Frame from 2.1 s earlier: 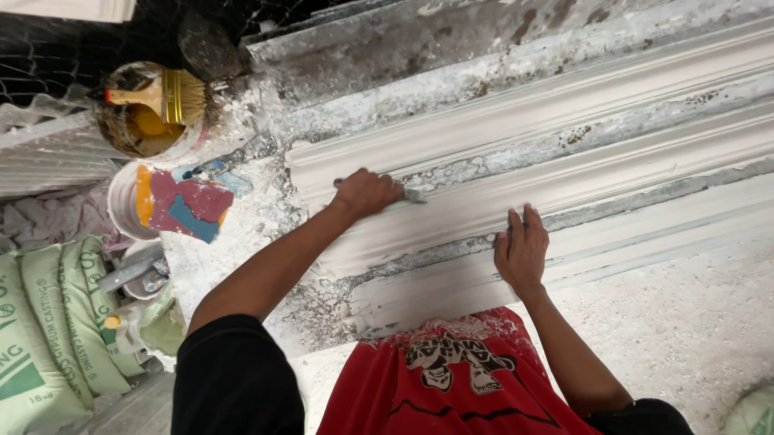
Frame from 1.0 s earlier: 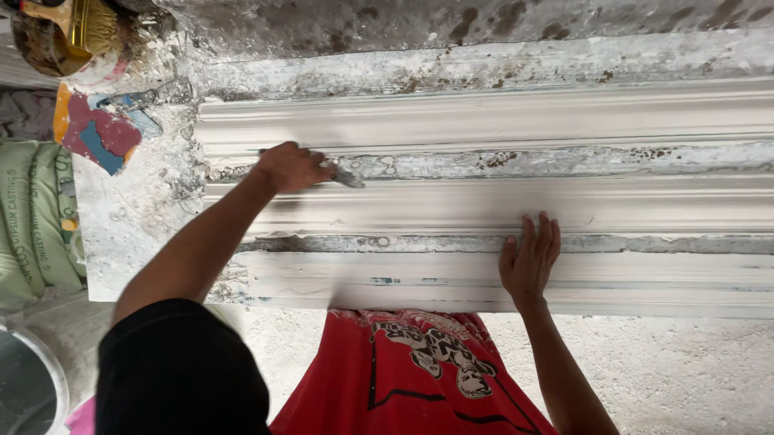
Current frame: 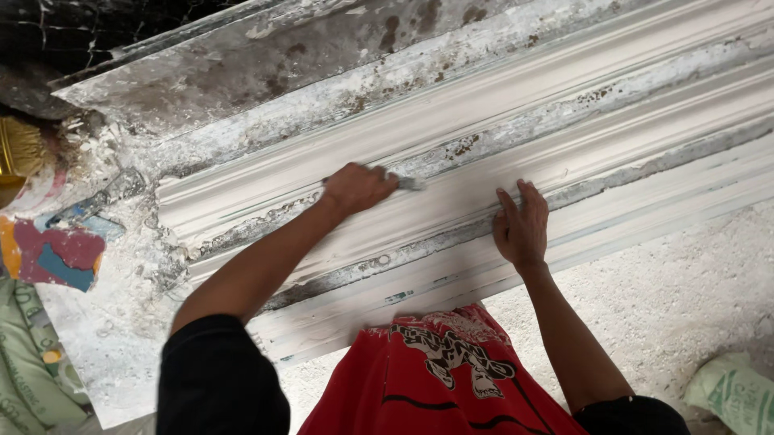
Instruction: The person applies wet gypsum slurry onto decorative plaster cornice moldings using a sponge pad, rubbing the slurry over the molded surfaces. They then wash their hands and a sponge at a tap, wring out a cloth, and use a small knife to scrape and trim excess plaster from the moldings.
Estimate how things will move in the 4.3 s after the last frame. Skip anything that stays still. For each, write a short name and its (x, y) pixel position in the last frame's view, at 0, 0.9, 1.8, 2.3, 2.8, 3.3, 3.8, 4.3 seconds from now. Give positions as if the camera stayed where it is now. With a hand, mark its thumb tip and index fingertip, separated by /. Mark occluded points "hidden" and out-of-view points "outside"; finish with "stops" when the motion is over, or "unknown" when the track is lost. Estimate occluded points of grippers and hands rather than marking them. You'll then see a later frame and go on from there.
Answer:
small metal scraping knife: (387, 182) (455, 153) (521, 123) (503, 127) (549, 116) (606, 94) (605, 98) (648, 82)
left hand: (388, 188)/(389, 179) (459, 158)/(449, 156) (533, 137)/(520, 128) (513, 135)/(501, 131) (561, 122)/(549, 119) (614, 101)/(607, 92) (599, 108)/(600, 98) (644, 97)/(644, 92)
right hand: (503, 213)/(500, 192) (505, 209)/(508, 184) (664, 146)/(674, 123) (674, 137)/(683, 115) (678, 139)/(685, 114) (669, 150)/(679, 123) outside outside

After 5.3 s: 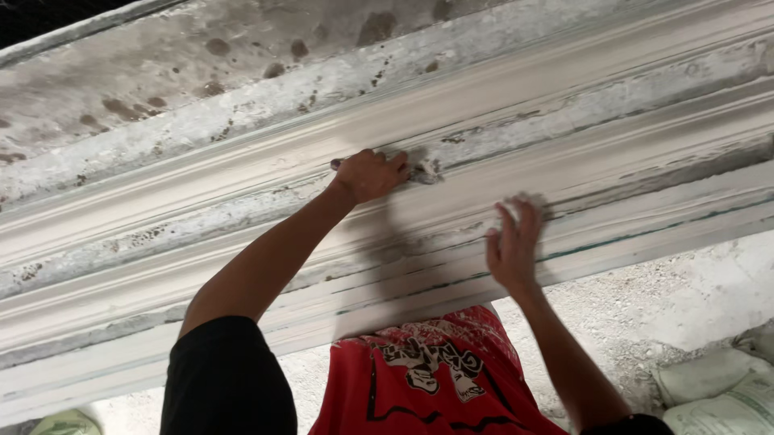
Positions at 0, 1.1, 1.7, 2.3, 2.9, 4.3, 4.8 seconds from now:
small metal scraping knife: (404, 172) (495, 139) (532, 123) (601, 106) (667, 88) (680, 78) (653, 132)
left hand: (382, 181)/(396, 170) (490, 152)/(490, 144) (524, 140)/(523, 134) (602, 119)/(590, 108) (680, 95)/(665, 93) (699, 72)/(688, 82) (666, 134)/(653, 97)
right hand: (493, 227)/(498, 207) (570, 195)/(581, 171) (698, 156)/(711, 132) (721, 149)/(735, 127) (713, 152)/(733, 130) (714, 151)/(731, 127) (722, 146)/(736, 123)

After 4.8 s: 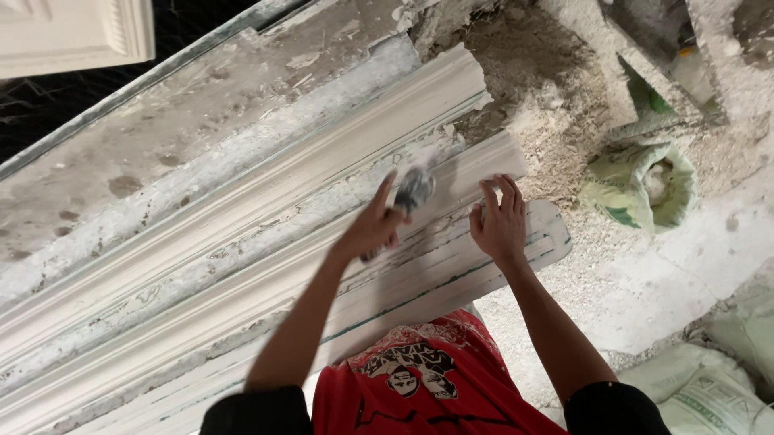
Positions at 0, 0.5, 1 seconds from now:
small metal scraping knife: (398, 211) (380, 269) (313, 335)
left hand: (402, 214)/(397, 179) (384, 284)/(387, 267) (307, 348)/(312, 327)
right hand: (480, 204)/(483, 183) (472, 216)/(475, 194) (337, 334)/(324, 316)

